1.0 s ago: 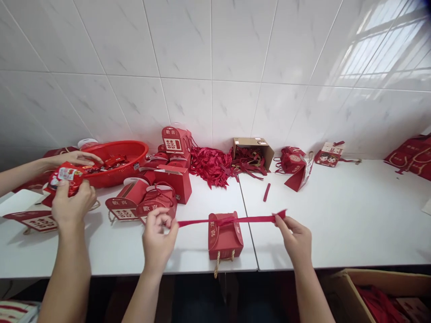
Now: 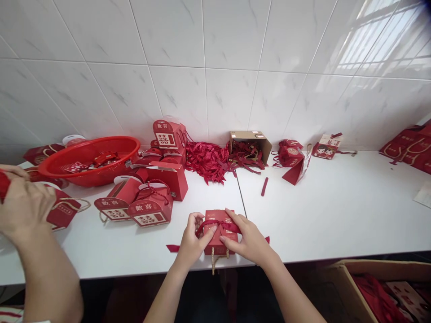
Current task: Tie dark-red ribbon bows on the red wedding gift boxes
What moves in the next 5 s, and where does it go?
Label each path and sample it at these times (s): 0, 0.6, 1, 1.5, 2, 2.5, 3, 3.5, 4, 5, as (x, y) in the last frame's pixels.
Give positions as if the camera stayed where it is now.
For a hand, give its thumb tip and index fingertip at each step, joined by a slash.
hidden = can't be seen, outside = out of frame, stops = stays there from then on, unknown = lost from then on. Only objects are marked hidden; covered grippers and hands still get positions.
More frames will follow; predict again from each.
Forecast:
red gift box with rope handles: (221, 232) (228, 237) (226, 246) (227, 247) (228, 249) (228, 242) (226, 243) (226, 243) (269, 221) (293, 177)
dark-red satin ribbon: (220, 225) (226, 230) (224, 233) (229, 235) (226, 240) (227, 238) (227, 238) (225, 241) (271, 210) (296, 168)
red gift box with rope handles: (59, 208) (59, 208) (59, 208) (59, 208) (59, 208) (59, 208) (59, 208) (59, 208) (59, 208) (176, 238)
left hand: (213, 226)/(205, 220) (201, 243)/(202, 249) (217, 235)/(225, 241) (217, 241)/(228, 241) (220, 240)/(230, 246) (212, 237)/(214, 242) (213, 231)/(206, 243) (202, 234)/(200, 243) (208, 235)/(205, 227) (171, 243)/(150, 221)
right hand: (224, 239)/(226, 208) (249, 224)/(251, 234) (228, 233)/(227, 240) (231, 243)/(233, 245) (235, 249)/(235, 248) (242, 240)/(242, 242) (246, 233)/(246, 229) (245, 240)/(245, 228) (277, 226)/(283, 201) (275, 224)/(278, 216)

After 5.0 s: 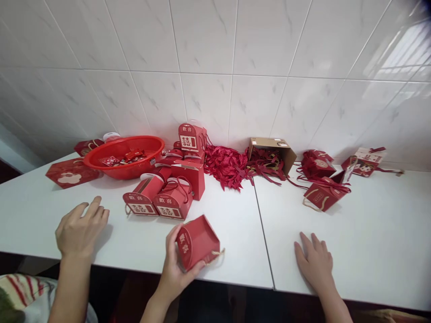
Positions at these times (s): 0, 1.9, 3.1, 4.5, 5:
red gift box with rope handles: (197, 243) (232, 237) (241, 238) (234, 238) (236, 246)
dark-red satin ribbon: hidden (398, 196) (310, 262) (274, 249) (233, 232)
left hand: (191, 246)/(172, 220) (225, 249)/(214, 213) (242, 228)/(249, 220) (228, 226)/(219, 210) (220, 239)/(217, 219)
right hand: (299, 244)/(302, 235) (397, 176)/(381, 193) (268, 222)/(265, 229) (292, 214)/(287, 221) (232, 230)/(235, 238)

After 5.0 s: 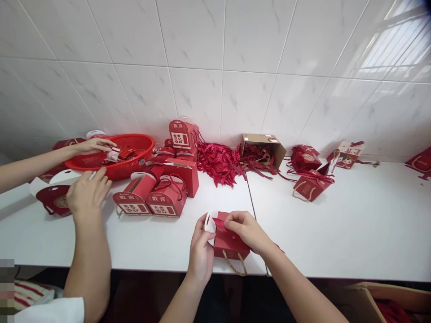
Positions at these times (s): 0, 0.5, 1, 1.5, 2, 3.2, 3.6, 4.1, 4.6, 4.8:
dark-red satin ribbon: (226, 225) (222, 226) (223, 223) (233, 229) (234, 227) (235, 223) (237, 225) (243, 183) (241, 205) (235, 213)
left hand: (214, 233)/(210, 214) (214, 228)/(212, 218) (193, 225)/(189, 230) (228, 224)/(219, 224) (210, 226)/(204, 231) (184, 208)/(180, 211) (207, 191)/(202, 186) (236, 194)/(229, 188) (235, 205)/(229, 192) (229, 204)/(226, 192)
right hand: (224, 224)/(228, 230) (223, 225)/(223, 232) (256, 218)/(251, 215) (244, 229)/(250, 230) (263, 224)/(266, 230) (292, 220)/(288, 216) (294, 196)/(287, 193) (253, 183)/(249, 192) (246, 202)/(238, 205) (248, 210)/(234, 213)

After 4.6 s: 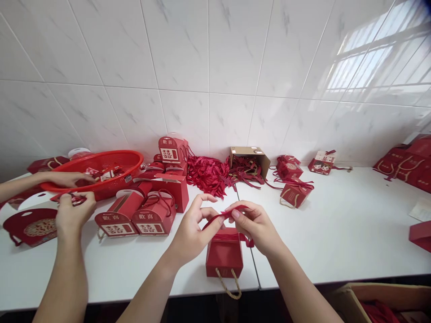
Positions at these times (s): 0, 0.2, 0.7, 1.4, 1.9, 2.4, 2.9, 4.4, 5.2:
red gift box with rope handles: (224, 254) (224, 254) (224, 254) (224, 254) (227, 252) (228, 252) (233, 267) (228, 259) (226, 263)
dark-red satin ribbon: (227, 216) (222, 224) (224, 220) (228, 244) (227, 242) (228, 245) (234, 254) (227, 255) (228, 255)
left hand: (222, 216)/(217, 205) (217, 216)/(214, 204) (214, 226)/(210, 204) (182, 245)/(179, 238) (221, 242)/(213, 235) (204, 242)/(206, 244) (222, 259)/(228, 267) (219, 259)/(230, 257) (226, 260)/(232, 260)
right hand: (231, 212)/(224, 216) (234, 220)/(222, 225) (241, 222)/(232, 218) (278, 243)/(282, 234) (241, 239)/(239, 228) (251, 247)/(258, 262) (240, 248)/(238, 258) (227, 260)/(224, 265) (237, 266)/(233, 266)

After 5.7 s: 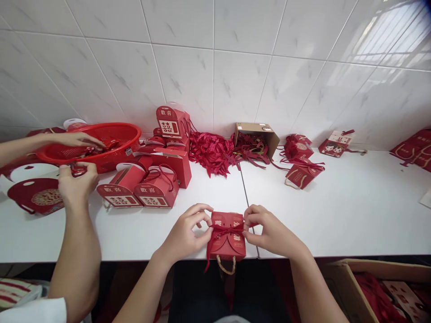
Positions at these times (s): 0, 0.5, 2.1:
red gift box with rope handles: (226, 236) (226, 235) (292, 170)
dark-red satin ribbon: (227, 230) (225, 231) (295, 162)
left hand: (211, 227)/(214, 230) (213, 224)/(209, 234) (174, 154)/(170, 147)
right hand: (244, 234)/(245, 238) (248, 231)/(248, 233) (258, 221)/(263, 209)

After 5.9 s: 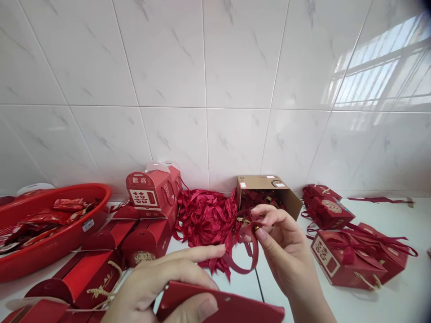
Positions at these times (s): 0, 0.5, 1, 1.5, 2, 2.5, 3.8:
red gift box with flat punched top: hidden hidden (248, 307) (226, 278) (227, 276) (245, 251) (235, 261)
dark-red handle strap with gold fasteners: (245, 247) (259, 284) (263, 256) (251, 277) (242, 259) (259, 232) (231, 275)
right hand: (258, 229)/(265, 228) (271, 279)/(282, 281) (268, 246)/(283, 243) (248, 278)/(254, 283) (249, 248)/(253, 239) (266, 228)/(277, 221) (247, 278)/(256, 283)

